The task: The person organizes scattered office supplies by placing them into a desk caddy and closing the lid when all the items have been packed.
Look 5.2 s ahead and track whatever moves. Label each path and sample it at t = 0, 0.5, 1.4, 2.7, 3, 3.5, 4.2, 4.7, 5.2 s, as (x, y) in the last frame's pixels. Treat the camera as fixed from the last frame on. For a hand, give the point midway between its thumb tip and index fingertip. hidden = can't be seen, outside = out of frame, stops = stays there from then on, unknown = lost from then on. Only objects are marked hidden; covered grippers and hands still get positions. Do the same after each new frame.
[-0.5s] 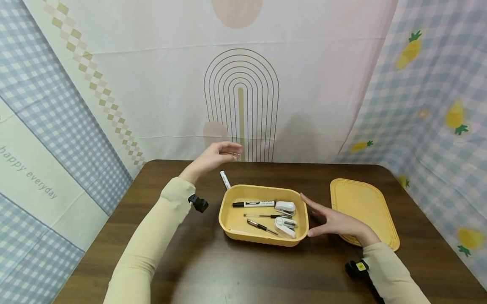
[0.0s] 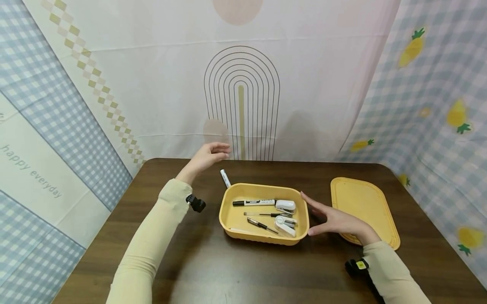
white marker with black cap: (228, 182) (228, 182) (227, 181) (223, 183) (221, 185) (219, 184) (219, 173) (217, 152) (219, 141)
left hand: (231, 151) (227, 155) (230, 171) (228, 180) (228, 181) (226, 179) (226, 168) (224, 147) (227, 137)

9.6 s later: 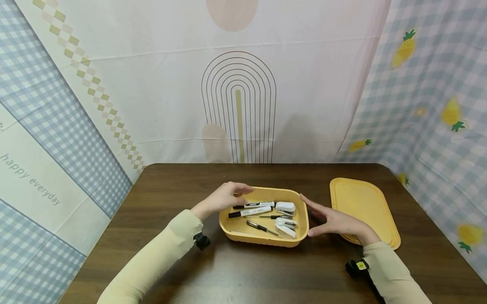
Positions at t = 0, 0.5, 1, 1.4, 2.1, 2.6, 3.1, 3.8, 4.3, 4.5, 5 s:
left hand: (252, 195) (234, 184) (229, 192) (229, 194) stops

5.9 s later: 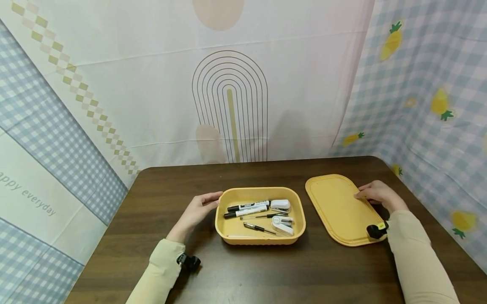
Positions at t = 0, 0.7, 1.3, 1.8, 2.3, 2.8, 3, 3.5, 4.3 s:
yellow plastic lid: (345, 209) (342, 211) (340, 210) (339, 201) (339, 183) (330, 164) (325, 158) (303, 151) (276, 153)
left hand: (224, 197) (224, 197) (224, 197) (224, 197) (224, 197) (224, 198) (224, 197) (224, 197) (222, 180)
right hand: (358, 192) (352, 188) (350, 187) (354, 178) (357, 164) (348, 146) (343, 140) (326, 135) (297, 136)

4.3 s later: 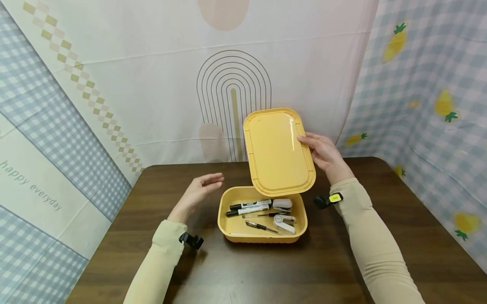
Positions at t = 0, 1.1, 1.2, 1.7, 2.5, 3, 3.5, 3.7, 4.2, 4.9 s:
yellow plastic lid: (279, 152) (274, 149) (274, 148) (270, 148) (266, 140) (260, 135) (260, 143) (262, 147) (263, 155) (268, 157)
left hand: (224, 179) (255, 172) (256, 174) (253, 171) (243, 166) (235, 162) (231, 164) (229, 163) (229, 162) (238, 165)
right hand: (300, 136) (297, 135) (297, 134) (295, 135) (300, 134) (304, 137) (306, 138) (307, 139) (309, 142) (303, 149)

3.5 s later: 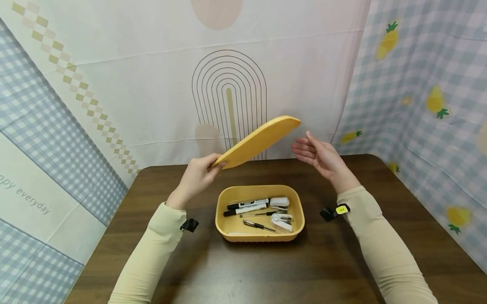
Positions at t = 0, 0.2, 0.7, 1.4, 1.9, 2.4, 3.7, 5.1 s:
yellow plastic lid: (256, 143) (258, 146) (260, 154) (264, 157) (265, 157) (265, 158) (265, 173) (258, 202)
left hand: (228, 164) (226, 163) (225, 162) (234, 165) (239, 171) (222, 150) (223, 179) (221, 207)
right hand: (302, 137) (303, 137) (305, 141) (299, 148) (300, 148) (301, 148) (304, 152) (298, 198)

